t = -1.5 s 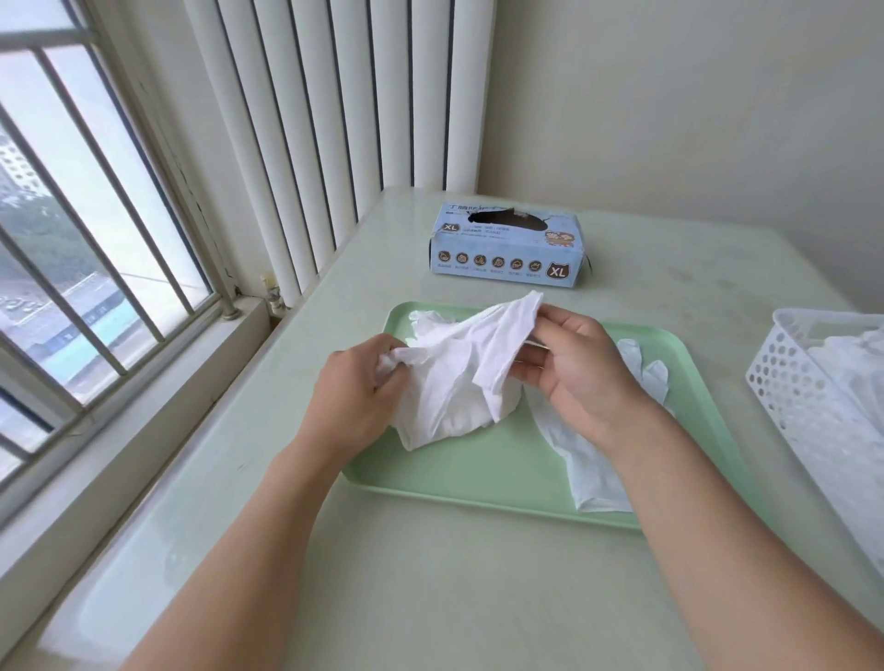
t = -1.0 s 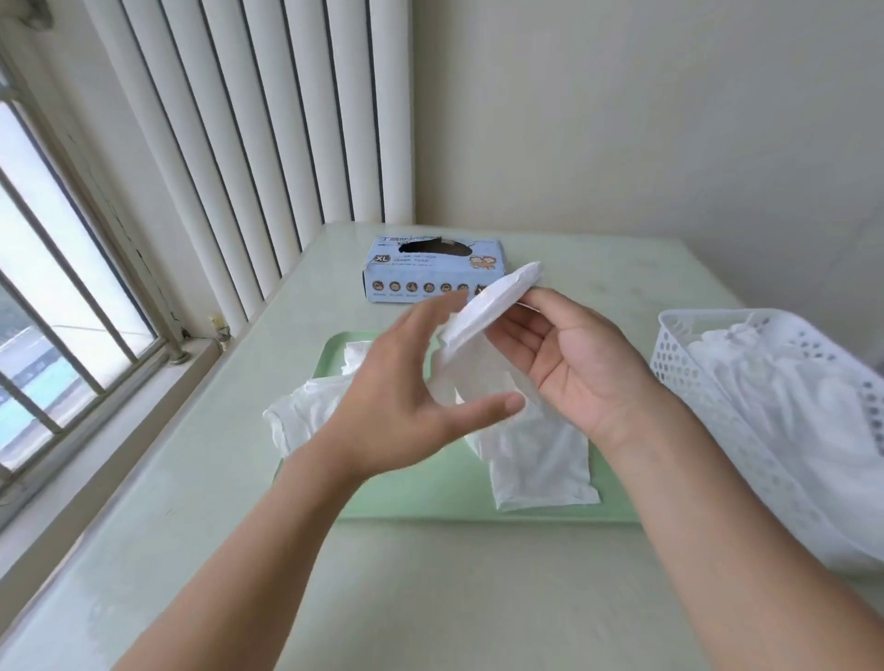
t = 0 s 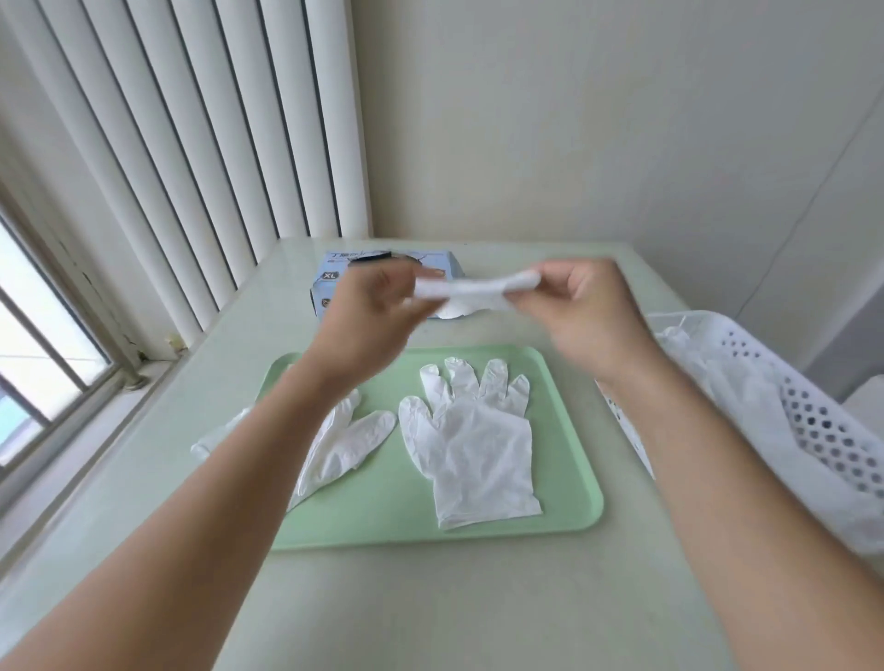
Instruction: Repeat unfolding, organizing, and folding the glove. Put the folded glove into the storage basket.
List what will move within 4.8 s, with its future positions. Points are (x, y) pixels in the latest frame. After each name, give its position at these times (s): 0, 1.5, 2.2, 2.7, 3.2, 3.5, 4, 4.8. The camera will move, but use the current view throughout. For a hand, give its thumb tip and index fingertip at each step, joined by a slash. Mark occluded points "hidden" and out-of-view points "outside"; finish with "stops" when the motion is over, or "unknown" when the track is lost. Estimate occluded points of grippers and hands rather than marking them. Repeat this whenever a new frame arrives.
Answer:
white disposable glove: (472, 295) (493, 450) (494, 447) (473, 448) (483, 423) (517, 429) (605, 420) (778, 323)
white disposable glove: (477, 445) hidden hidden hidden (483, 428) (518, 436) (613, 431) (798, 331)
left hand: (437, 296)/(444, 296) (507, 449)/(477, 395) (501, 441)/(470, 377) (481, 503)/(427, 478) (496, 498)/(468, 428) (509, 368)/(512, 380) (612, 311)/(603, 335) (789, 193)/(719, 244)
right hand: (503, 291)/(499, 296) (493, 393)/(494, 351) (524, 374)/(519, 372) (493, 494)/(554, 506) (495, 435)/(512, 409) (574, 328)/(536, 345) (698, 300)/(663, 332) outside

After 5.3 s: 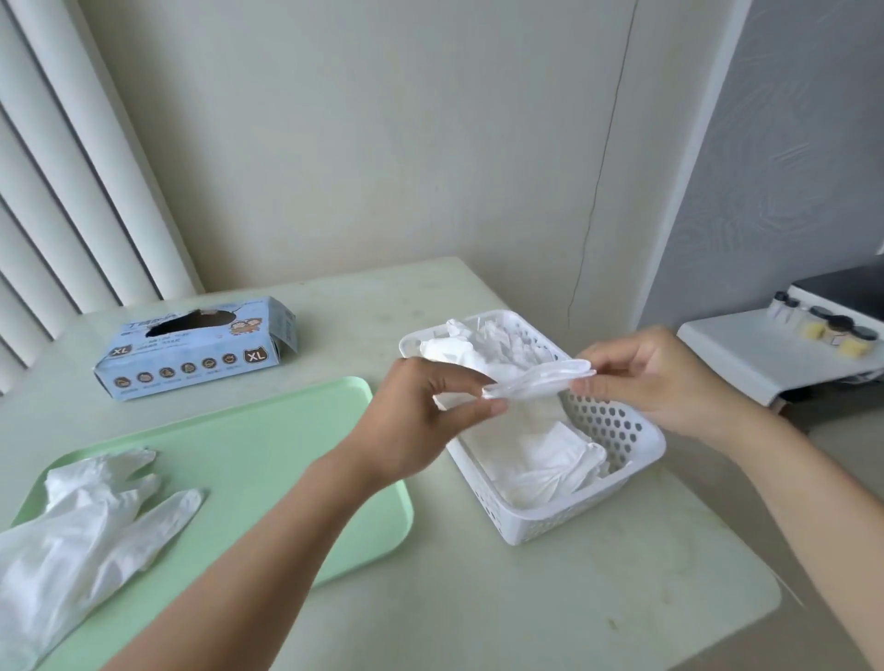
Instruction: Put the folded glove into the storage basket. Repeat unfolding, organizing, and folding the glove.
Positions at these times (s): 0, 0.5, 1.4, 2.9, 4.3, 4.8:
white disposable glove: (508, 371) (555, 428) hidden hidden hidden hidden
white disposable glove: hidden hidden hidden (218, 466) (285, 435) (248, 417)
white disposable glove: hidden hidden hidden (65, 510) outside (93, 575)
left hand: (499, 406)/(484, 429) (540, 408)/(524, 412) outside (17, 509)/(16, 526) (120, 423)/outside (221, 392)/(228, 387)
right hand: (574, 389)/(565, 383) (562, 377)/(556, 384) outside (248, 396)/(250, 356) (239, 357)/(219, 336) (275, 357)/(243, 356)

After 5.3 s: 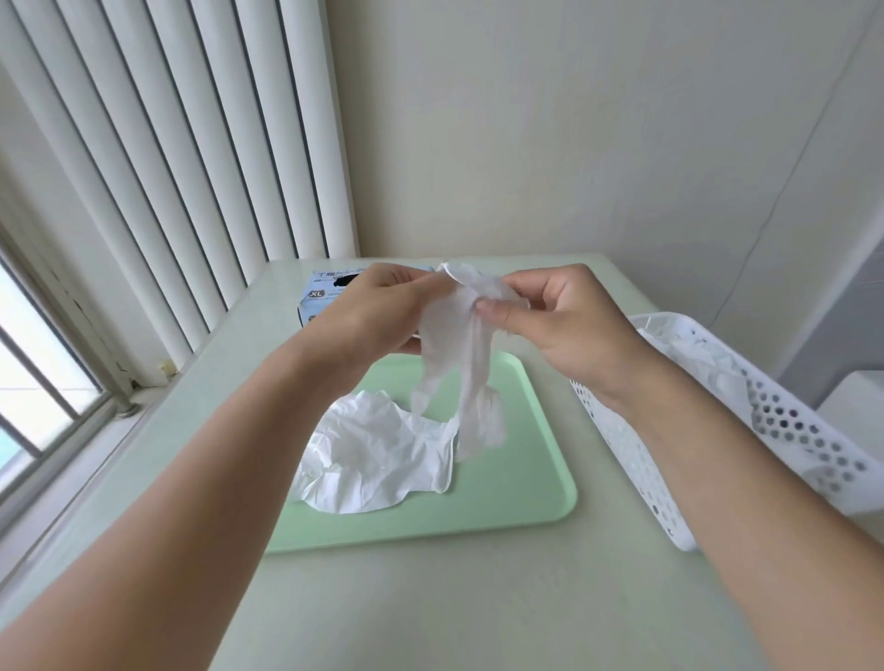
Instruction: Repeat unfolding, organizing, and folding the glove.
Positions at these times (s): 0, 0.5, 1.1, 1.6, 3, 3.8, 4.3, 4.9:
white disposable glove: (463, 349) (505, 345) (486, 374) (471, 347) (458, 446) (472, 468) (468, 458) (466, 463)
white disposable glove: (380, 451) (380, 451) (388, 465) (306, 435) stops
left hand: (455, 281)/(468, 312) (386, 393)/(385, 398) (402, 457)/(391, 424) (345, 411)/(315, 363) (434, 501)/(440, 489) (482, 495)/(466, 449) (480, 494)/(461, 452) (248, 395)/(275, 387)
right hand: (477, 309)/(473, 307) (502, 302)/(506, 325) (515, 296)/(509, 252) (475, 309)/(484, 312) (471, 466)/(482, 479) (430, 408)/(429, 380) (430, 404)/(419, 389) (304, 409)/(308, 404)

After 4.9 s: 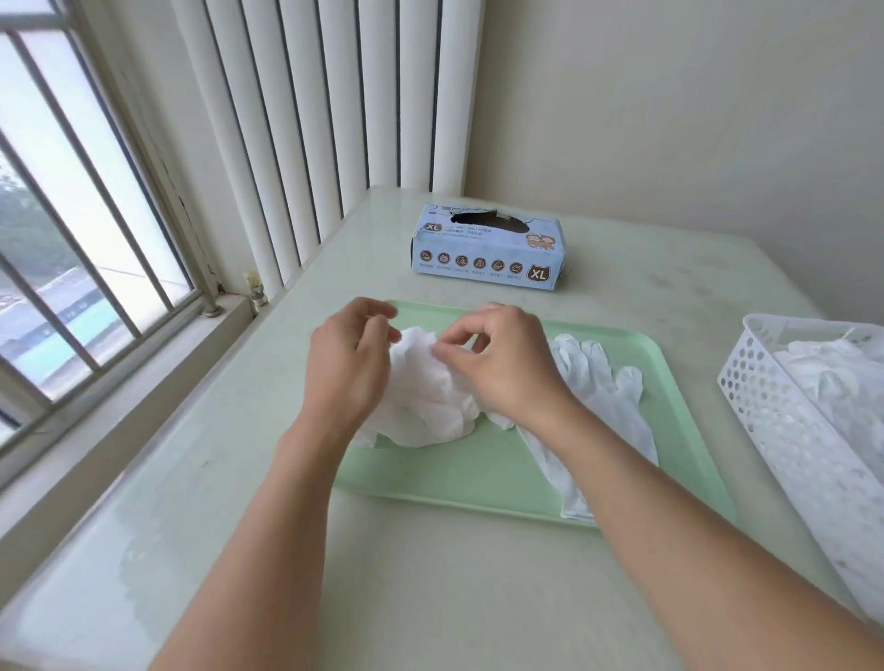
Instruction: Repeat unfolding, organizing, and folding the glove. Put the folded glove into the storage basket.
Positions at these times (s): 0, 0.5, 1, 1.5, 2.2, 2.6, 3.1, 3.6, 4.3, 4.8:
white disposable glove: (601, 415) (601, 415) (601, 415) (601, 415) (601, 415) (601, 415) hidden hidden (811, 428) outside
white disposable glove: (418, 380) (566, 315) (658, 410) (713, 351) (602, 341) (597, 396) (585, 433) (596, 427) (824, 420) outside
left hand: (372, 324)/(397, 321) (511, 301)/(539, 312) (678, 304)/(662, 338) (684, 232)/(676, 269) (579, 370)/(585, 366) (583, 465)/(577, 468) (585, 418)/(541, 395) (582, 421)/(529, 376) (785, 353)/(815, 355) outside
right hand: (428, 351)/(434, 346) (600, 296)/(537, 279) (676, 319)/(660, 281) (771, 268)/(764, 251) (642, 381)/(644, 385) (648, 484)/(640, 486) (608, 377)/(630, 366) (620, 414)/(669, 391) outside outside

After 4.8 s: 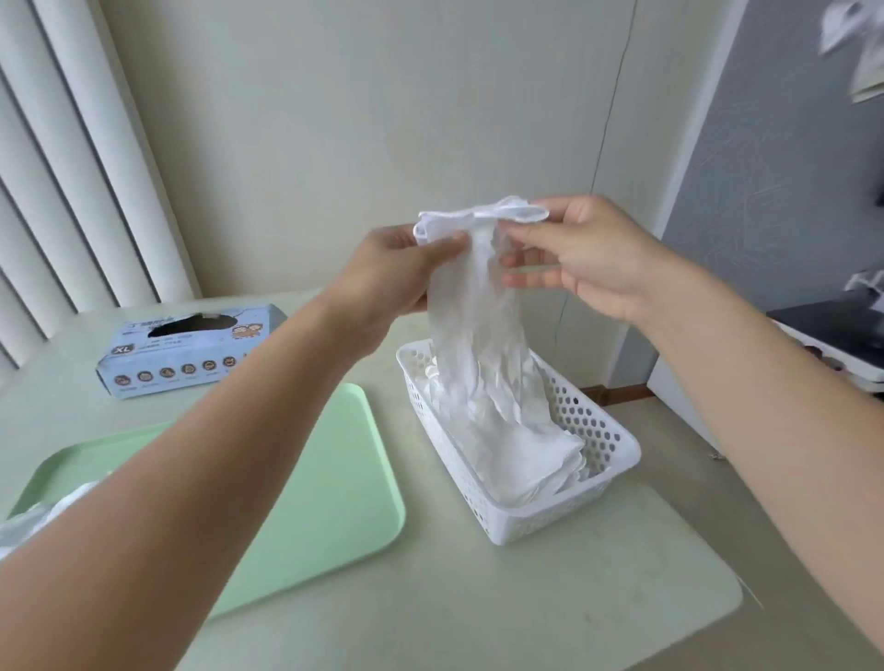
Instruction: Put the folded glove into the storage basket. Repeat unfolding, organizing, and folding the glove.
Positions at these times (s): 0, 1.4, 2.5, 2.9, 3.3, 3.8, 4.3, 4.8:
white disposable glove: hidden hidden (155, 518) (160, 473) (245, 418) (188, 400) (256, 452) (230, 373)
white disposable glove: hidden hidden (73, 537) (111, 535) (57, 530) (83, 559) stops
left hand: (463, 241)/(472, 251) (284, 384)/(313, 374) (36, 519)/(74, 480) (107, 477)/(153, 425) outside/(36, 453) (247, 398)/(242, 372) (220, 397)/(237, 401) (223, 379)/(234, 393)
right hand: (501, 229)/(491, 228) (330, 451)/(319, 405) (196, 449)/(174, 496) (143, 490)/(151, 489) (254, 380)/(246, 378) (224, 395)/(190, 368) (266, 365)/(271, 364) (262, 382)/(275, 381)

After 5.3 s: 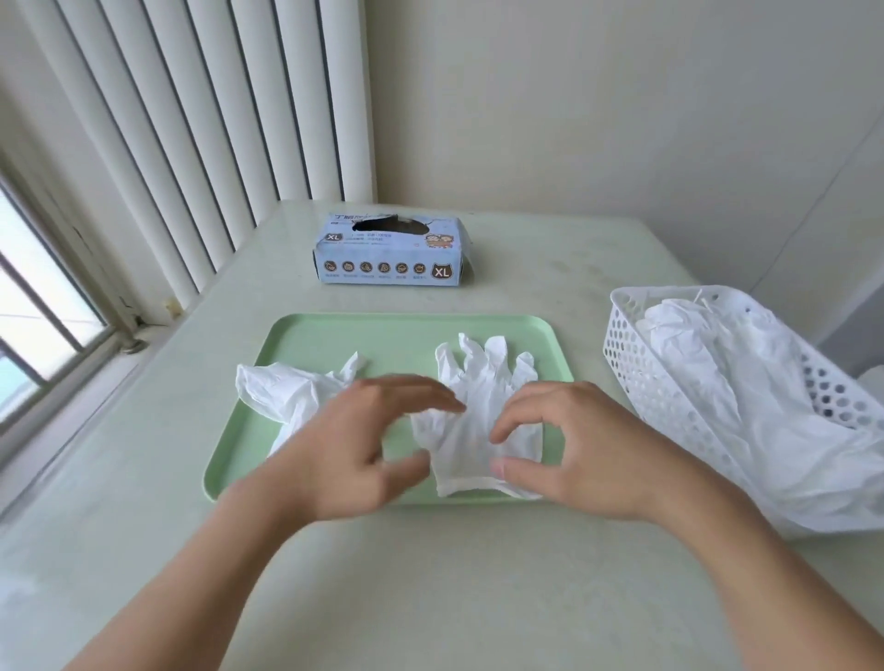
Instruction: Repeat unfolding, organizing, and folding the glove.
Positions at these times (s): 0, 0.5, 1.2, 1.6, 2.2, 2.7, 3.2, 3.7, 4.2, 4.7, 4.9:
white disposable glove: (297, 396) (295, 415) (530, 307) (587, 293) (576, 312) (501, 306) (483, 384) (485, 417) (478, 426) stops
left hand: (434, 450)/(463, 408) (274, 409)/(244, 344) (416, 257)/(465, 236) (537, 232)/(540, 204) (537, 208)/(535, 233) (481, 227)/(468, 245) (464, 417)/(458, 416) (473, 447)/(472, 442) (459, 349)/(453, 350) (452, 342)/(442, 330) (465, 379)/(455, 342)
right hand: (491, 462)/(494, 447) (283, 402)/(298, 374) (513, 250)/(488, 220) (583, 248)/(543, 231) (581, 199)/(548, 223) (527, 236)/(526, 236) (506, 426)/(508, 434) (515, 448)/(513, 443) (490, 344)/(492, 349) (528, 334)/(538, 317) (520, 364)/(527, 340)

